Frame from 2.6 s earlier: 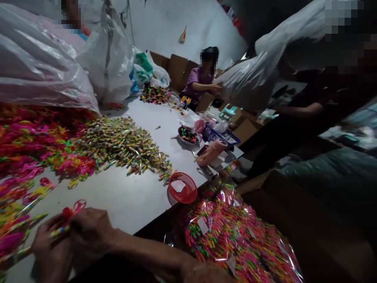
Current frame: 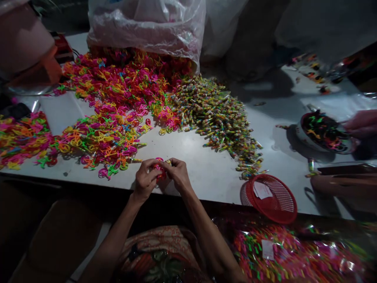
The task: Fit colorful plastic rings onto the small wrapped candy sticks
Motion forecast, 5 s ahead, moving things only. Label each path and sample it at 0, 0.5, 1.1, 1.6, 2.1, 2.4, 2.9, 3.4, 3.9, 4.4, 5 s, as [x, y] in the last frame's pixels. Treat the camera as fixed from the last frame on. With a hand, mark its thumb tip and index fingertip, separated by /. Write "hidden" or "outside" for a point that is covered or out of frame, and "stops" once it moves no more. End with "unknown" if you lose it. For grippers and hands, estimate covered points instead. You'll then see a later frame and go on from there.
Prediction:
bunch of orange and pink plastic rings: [158, 170] [157, 167] [158, 170] [160, 170] [154, 162] [156, 161] [151, 160] [154, 165] [154, 166] [157, 166] [160, 166]
wrapped candy stick: [168, 162] hidden hidden hidden [180, 154] [161, 164] [160, 166] [159, 169] hidden hidden hidden
left hand: [157, 170]/[163, 172] [152, 164]/[157, 169] [153, 169]/[156, 172] [157, 167]/[156, 165] [147, 164]/[147, 157] [154, 164]/[152, 159] [146, 164]/[143, 158] [156, 170]/[156, 166] [154, 176]/[152, 171] [160, 157]/[168, 156] [159, 166]/[158, 165]
right hand: [158, 162]/[165, 167] [163, 162]/[166, 165] [162, 163]/[165, 168] [157, 162]/[162, 167] [170, 151]/[171, 148] [157, 166]/[152, 163] [162, 163]/[161, 162] [159, 165]/[161, 166] [150, 172]/[153, 176] [183, 139]/[180, 136] [183, 137]/[180, 131]

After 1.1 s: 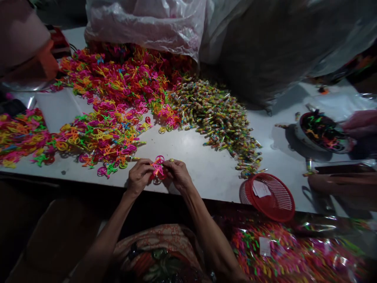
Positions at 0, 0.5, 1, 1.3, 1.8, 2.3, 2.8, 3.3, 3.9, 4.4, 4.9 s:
bunch of orange and pink plastic rings: [158, 168] [160, 168] [154, 160] [156, 159] [151, 158] [155, 163] [154, 164] [157, 164] [160, 165] [155, 154] [153, 156]
wrapped candy stick: hidden hidden [180, 153] [162, 162] [160, 164] [159, 167] hidden hidden hidden hidden hidden
left hand: [153, 167]/[156, 171] [157, 165]/[156, 163] [147, 162]/[147, 155] [154, 163]/[152, 157] [146, 162]/[143, 156] [157, 169]/[156, 164] [154, 174]/[153, 170] [160, 156]/[168, 154] [159, 164]/[158, 163] [158, 153]/[153, 151] [156, 156]/[151, 154]
right hand: [163, 161]/[165, 166] [158, 161]/[162, 165] [171, 150]/[171, 146] [157, 165]/[152, 161] [162, 162]/[162, 160] [159, 164]/[161, 165] [151, 171]/[154, 174] [183, 137]/[180, 135] [183, 135]/[180, 129] [175, 138]/[174, 137] [164, 155]/[162, 156]

